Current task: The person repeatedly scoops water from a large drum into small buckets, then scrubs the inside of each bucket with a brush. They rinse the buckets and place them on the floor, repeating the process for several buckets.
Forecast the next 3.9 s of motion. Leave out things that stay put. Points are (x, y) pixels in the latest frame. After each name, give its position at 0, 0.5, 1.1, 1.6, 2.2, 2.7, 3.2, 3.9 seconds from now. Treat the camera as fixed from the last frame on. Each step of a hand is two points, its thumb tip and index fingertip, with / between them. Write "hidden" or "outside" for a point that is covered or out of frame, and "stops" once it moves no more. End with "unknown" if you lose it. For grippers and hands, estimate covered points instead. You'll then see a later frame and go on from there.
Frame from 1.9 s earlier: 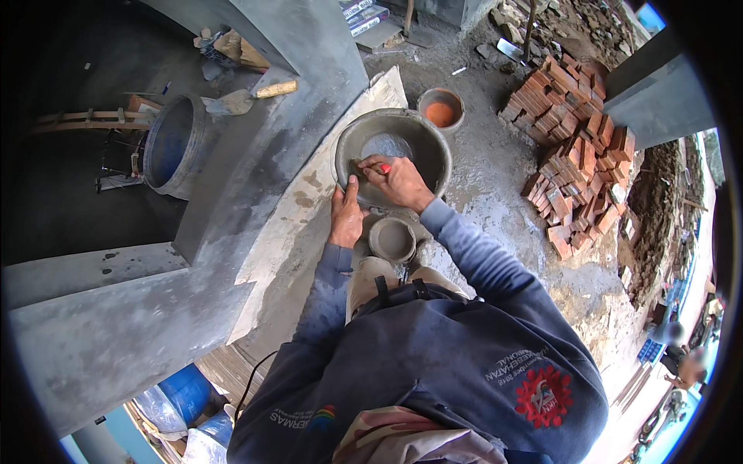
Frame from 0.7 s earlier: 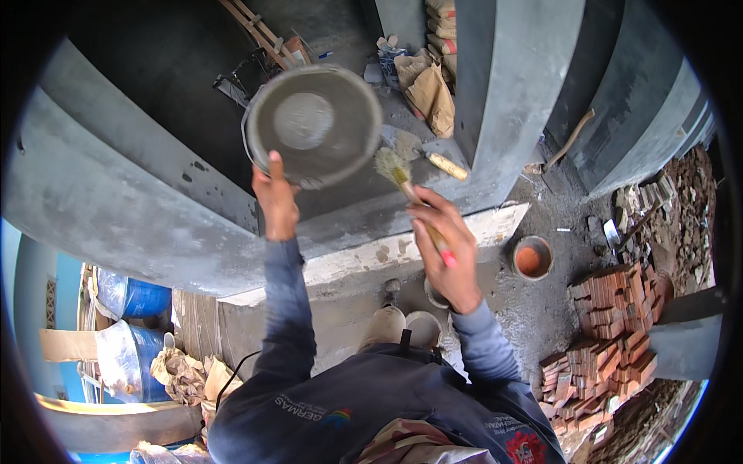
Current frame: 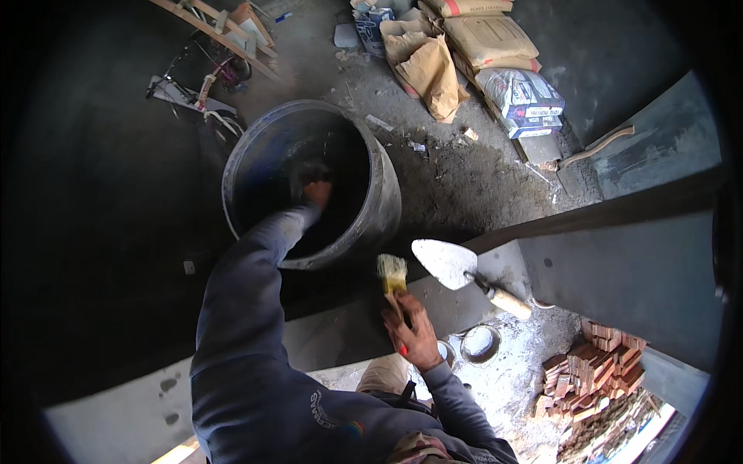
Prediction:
paintbrush with red-tipped handle: (395, 290) (400, 302) (401, 288) (401, 280) (443, 389) (531, 404) (515, 415) (484, 430)
grey bucket: (310, 177) hidden hidden (290, 163) (233, 257) (558, 397) (530, 341) (555, 329)
left hand: (323, 192)/(327, 188) (323, 205)/(327, 203) (312, 210)/(318, 205) (285, 176)/(299, 153) (206, 259)/(160, 232) (517, 408)/(509, 392) (523, 335)/(516, 329) (538, 304)/(523, 300)
right hand: (390, 326)/(387, 310) (392, 331)/(392, 318) (397, 322)/(395, 307) (390, 312)/(394, 298) (431, 418)/(436, 406) (532, 406)/(534, 400) (518, 413)/(516, 412) (488, 430)/(482, 430)

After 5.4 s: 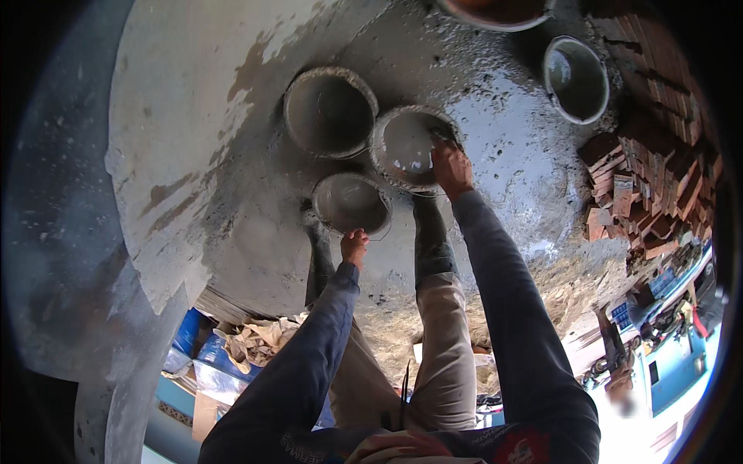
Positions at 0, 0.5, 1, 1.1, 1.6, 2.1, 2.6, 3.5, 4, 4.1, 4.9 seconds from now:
paintbrush with red-tipped handle: (442, 142) (384, 213) (322, 248) (310, 254) (297, 170) (365, 138) outside hidden hidden hidden hidden
cement-coated orange bucket: (352, 204) (349, 204) (348, 212) (340, 215) (283, 192) (267, 202) (260, 452) hidden (35, 190) (40, 182) hidden
left hand: (361, 228)/(363, 229) (355, 237)/(360, 236) (341, 248)/(352, 240) (333, 254)/(342, 242) (297, 202)/(296, 200) (345, 152)/(333, 152) (197, 372)/(202, 336) unknown
right hand: (435, 150)/(434, 138) (374, 240)/(378, 217) (310, 257)/(315, 244) (303, 263)/(306, 248) (304, 182)/(305, 164) (379, 139)/(374, 125) outside/(579, 444) unknown

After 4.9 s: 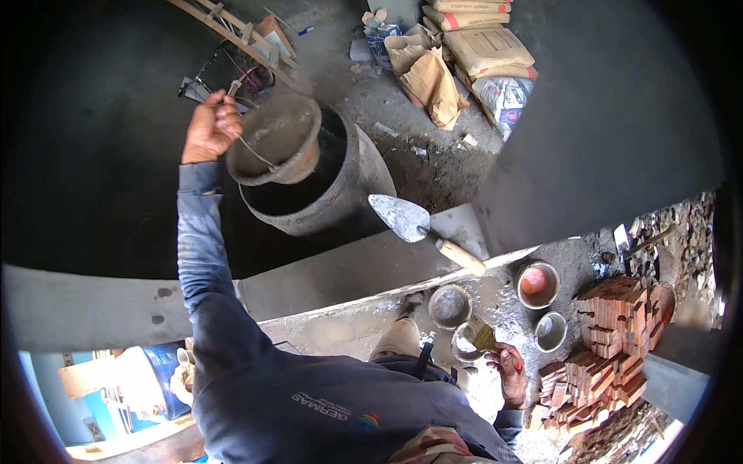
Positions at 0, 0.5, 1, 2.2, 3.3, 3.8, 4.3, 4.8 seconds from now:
paintbrush with red-tipped handle: (485, 341) (532, 390) (573, 417) (483, 377) (490, 402) (491, 389) (502, 399) (525, 405)
cement-coated orange bucket: (275, 140) (298, 234) (530, 388) (494, 390) (467, 387) (475, 374) (485, 380) (523, 393)
left hand: (225, 91)/(225, 100) (117, 126)/(130, 154) (511, 376)/(504, 393) (496, 397)/(487, 400) (466, 389)/(453, 393) (474, 375)/(465, 377) (487, 391)/(478, 391) (527, 400)/(517, 400)
right hand: (506, 351)/(498, 345) (538, 398)/(530, 388) (575, 431)/(574, 421) (471, 385)/(469, 377) (493, 400)/(488, 398) (492, 390)/(486, 386) (509, 396)/(503, 393) (529, 400)/(526, 399)

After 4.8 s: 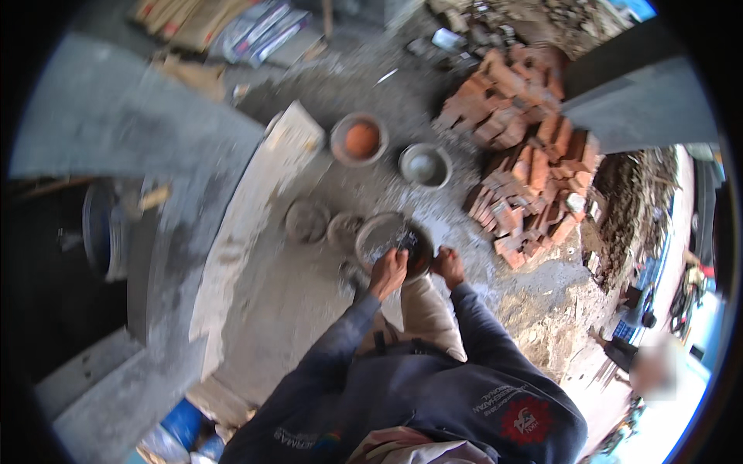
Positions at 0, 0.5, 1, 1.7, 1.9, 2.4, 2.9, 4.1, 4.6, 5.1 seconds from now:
paintbrush with red-tipped handle: (442, 254) (499, 204) (558, 55) outside outside outside (556, 17) (441, 20) (467, 10) (417, 8)
cement-coated orange bucket: (394, 246) (469, 158) (532, 31) outside outside outside (453, 2) (470, 31) (479, 48) (444, 38)
left hand: (404, 250)/(397, 258) (492, 146)/(480, 153) (530, 1)/(527, 8) outside outside (484, 5)/(487, 22) (434, 18)/(420, 6) (439, 72)/(419, 38) (445, 94)/(422, 53) (398, 108)/(360, 63)
right hand: (440, 246)/(439, 247) (494, 195)/(490, 194) (552, 47)/(550, 49) outside outside outside (576, 34)/(561, 26) (472, 26)/(450, 20) (486, 25)/(461, 15) (447, 23)/(417, 13)

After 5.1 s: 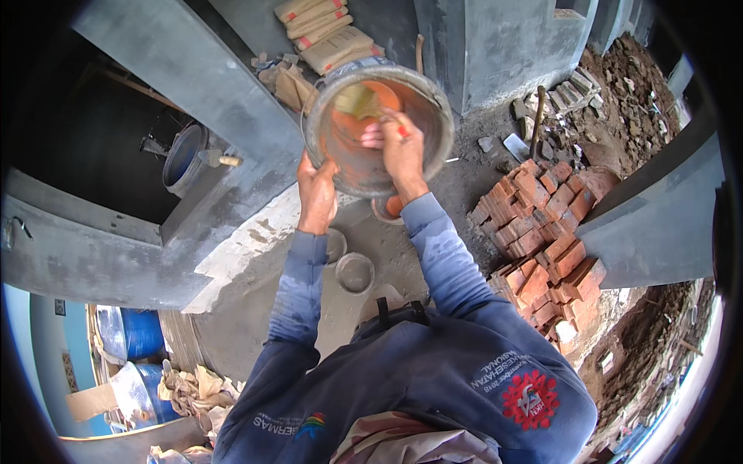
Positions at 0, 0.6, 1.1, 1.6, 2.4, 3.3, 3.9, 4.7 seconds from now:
paintbrush with red-tipped handle: (371, 108) (272, 148) (232, 183) (232, 206) (242, 191) (267, 220) (226, 230) (233, 214)
cement-coated orange bucket: (380, 129) (261, 170) (216, 193) (211, 197) (216, 200) (224, 208) (227, 209) (240, 213)
left hand: (331, 163)/(323, 136) (238, 199)/(225, 172) (208, 216)/(195, 194) (203, 221)/(191, 200) (206, 222)/(194, 210) (216, 236)/(205, 226) (211, 234)/(214, 228) (227, 242)/(223, 232)
right hand: (387, 118)/(377, 110) (268, 155)/(281, 151) (228, 176)/(234, 185) (239, 194)/(242, 201) (248, 203)/(239, 190) (274, 243)/(274, 235) (234, 232)/(234, 229) (239, 209)/(240, 213)

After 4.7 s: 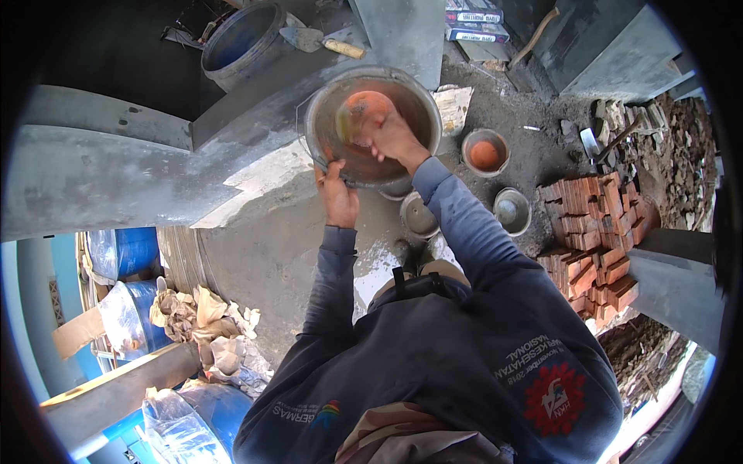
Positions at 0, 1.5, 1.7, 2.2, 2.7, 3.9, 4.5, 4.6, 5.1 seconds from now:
paintbrush with red-tipped handle: (355, 124) (379, 111) (390, 89) (265, 63) (281, 66) (271, 58) (399, 183) (434, 210) (467, 301)
cement-coated orange bucket: (373, 126) (357, 136) (277, 120) (211, 24) hidden (251, 32) (205, 54) (247, 63) (463, 147)
left hand: (342, 163)/(332, 146) (327, 169)/(315, 152) (255, 165)/(237, 155) (212, 33)/(210, 15) (286, 42)/(284, 37) (237, 37)/(249, 22) (173, 74)/(165, 71) (212, 84)/(202, 79) (445, 139)/(433, 138)
right hand: (371, 119)/(365, 124) (384, 122)/(383, 110) (407, 124)/(403, 103) (276, 86)/(273, 74) (277, 88)/(282, 83) (269, 80)/(270, 70) (399, 211)/(396, 198) (438, 236)/(439, 225) (468, 307)/(466, 305)

